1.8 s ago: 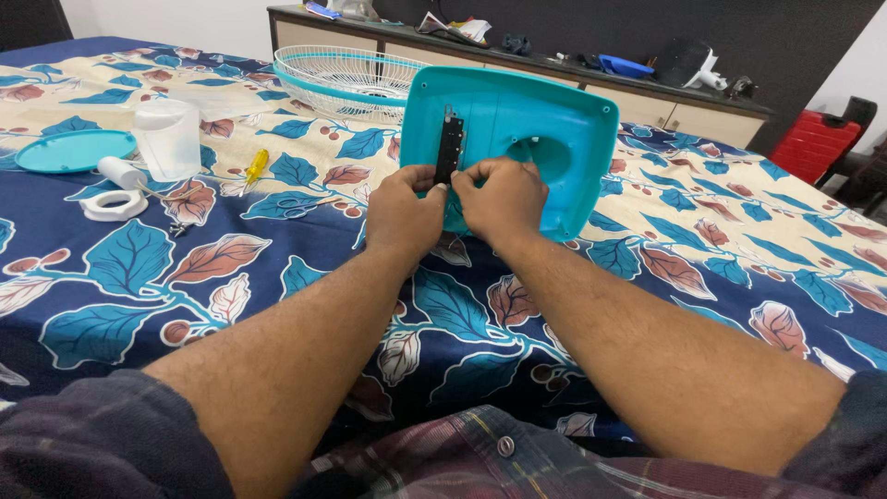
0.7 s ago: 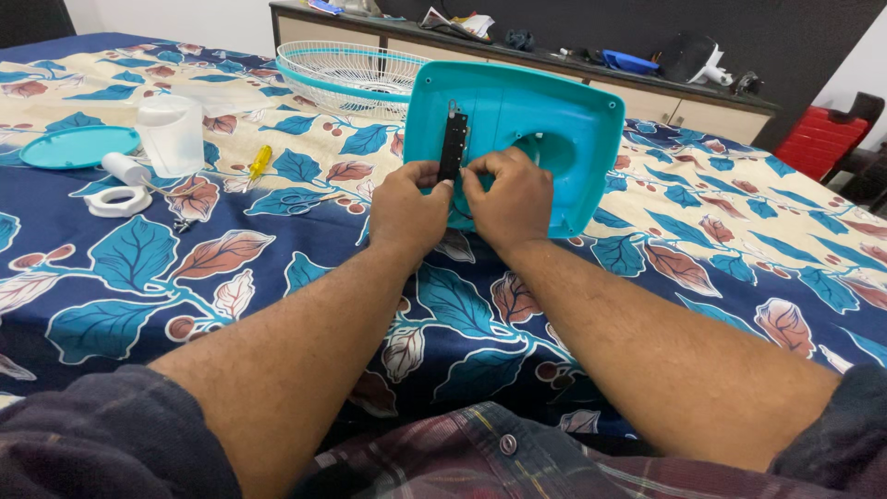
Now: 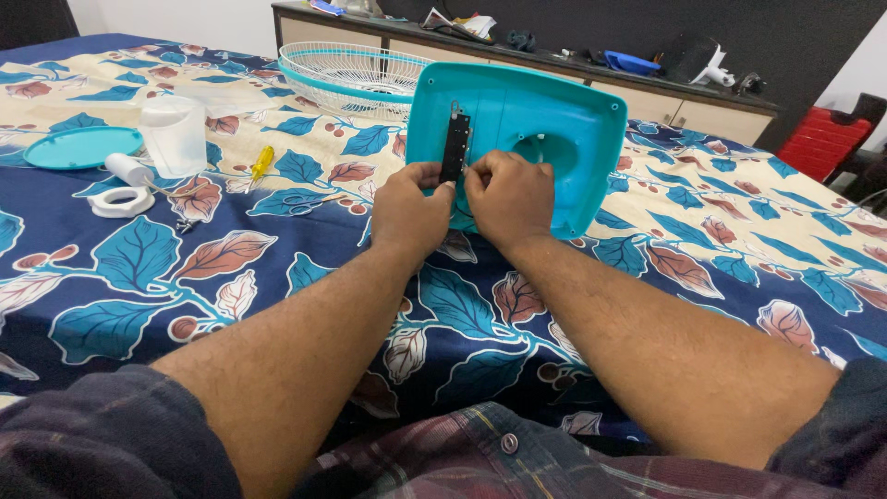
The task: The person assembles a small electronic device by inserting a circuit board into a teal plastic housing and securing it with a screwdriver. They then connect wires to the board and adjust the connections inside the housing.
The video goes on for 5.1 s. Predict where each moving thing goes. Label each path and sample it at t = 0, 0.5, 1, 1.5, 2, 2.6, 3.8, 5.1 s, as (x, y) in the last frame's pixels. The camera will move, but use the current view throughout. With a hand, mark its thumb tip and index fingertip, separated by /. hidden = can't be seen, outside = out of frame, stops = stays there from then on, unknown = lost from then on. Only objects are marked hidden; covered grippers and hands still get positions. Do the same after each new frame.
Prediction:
white cable with thin wire ends: (467, 215) (469, 215) (479, 216) (479, 216) (478, 222) (486, 219) (503, 213) (507, 204)
left hand: (449, 185)/(437, 169) (448, 185)/(435, 168) (449, 184)/(437, 171) (449, 184)/(438, 169) (448, 184)/(440, 172) (432, 182)/(432, 173) (464, 248)/(458, 247) (454, 242)/(449, 240)
right hand: (467, 171)/(475, 177) (467, 173)/(472, 176) (466, 171)/(474, 172) (464, 175)/(469, 166) (462, 176)/(468, 167) (485, 173)/(495, 152) (483, 241)/(485, 220) (463, 250)/(466, 242)

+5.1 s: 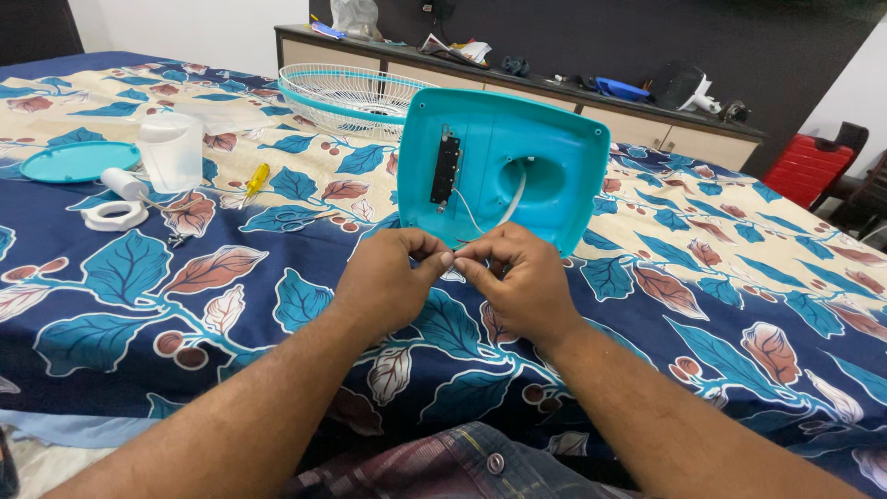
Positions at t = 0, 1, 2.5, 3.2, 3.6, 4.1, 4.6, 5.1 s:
white cable with thin wire ends: (500, 222) (484, 233) (473, 235) (478, 228) (482, 228) (488, 234) (503, 221) (492, 231)
left hand: (449, 258)/(444, 256) (415, 202)/(378, 169) (427, 216)/(403, 184) (428, 216)/(402, 185) (428, 217)/(403, 185) (427, 217)/(401, 185) (388, 171)/(379, 158) (447, 233)/(438, 208)
right hand: (458, 267)/(460, 259) (470, 188)/(474, 193) (458, 185)/(464, 189) (448, 186)/(463, 173) (451, 187)/(461, 180) (464, 196)/(470, 180) (462, 247)/(466, 237) (512, 236)/(526, 225)

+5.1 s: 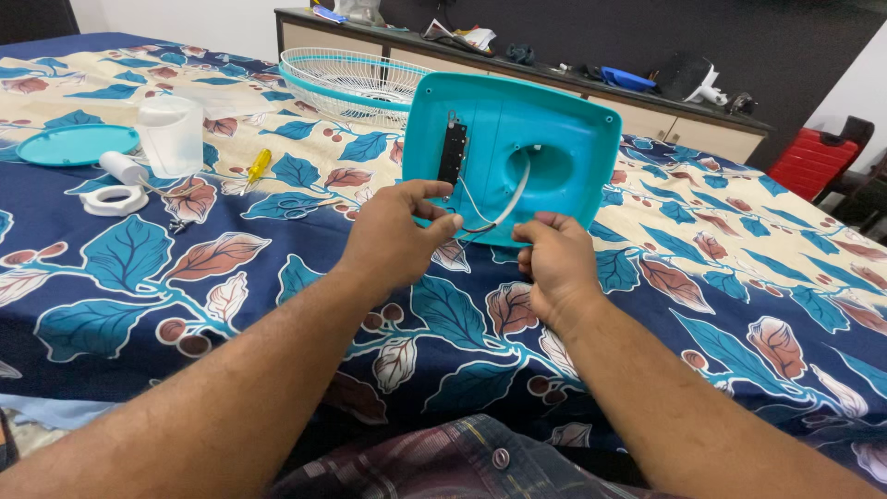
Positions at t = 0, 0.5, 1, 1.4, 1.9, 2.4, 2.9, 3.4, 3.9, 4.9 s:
white cylindrical capacitor with leads: (122, 168) (122, 168) (199, 165) (264, 162) (350, 159) (351, 188) (352, 216) (353, 243) (350, 241) hidden
white cable with thin wire ends: (498, 222) (511, 202) (466, 219) (466, 219) (466, 219) (483, 230) (511, 211) (510, 212) (522, 187) (522, 189)
left hand: (454, 222)/(445, 197) (304, 179)/(292, 171) (148, 189)/(163, 155) (201, 195)/(192, 181) (325, 40)/(322, 55) (421, 208)/(424, 208) (463, 216)/(458, 216) (461, 230)/(463, 231) (453, 227)/(449, 222) (454, 233)/(450, 230)
right hand: (519, 227)/(532, 216) (462, 244)/(471, 242) (314, 312)/(323, 280) (318, 308)/(321, 282) (435, 254)/(441, 250) (453, 240)/(457, 200) (464, 220)/(463, 227) (464, 227)/(464, 233) (470, 229)/(458, 216) (463, 226)/(470, 238)

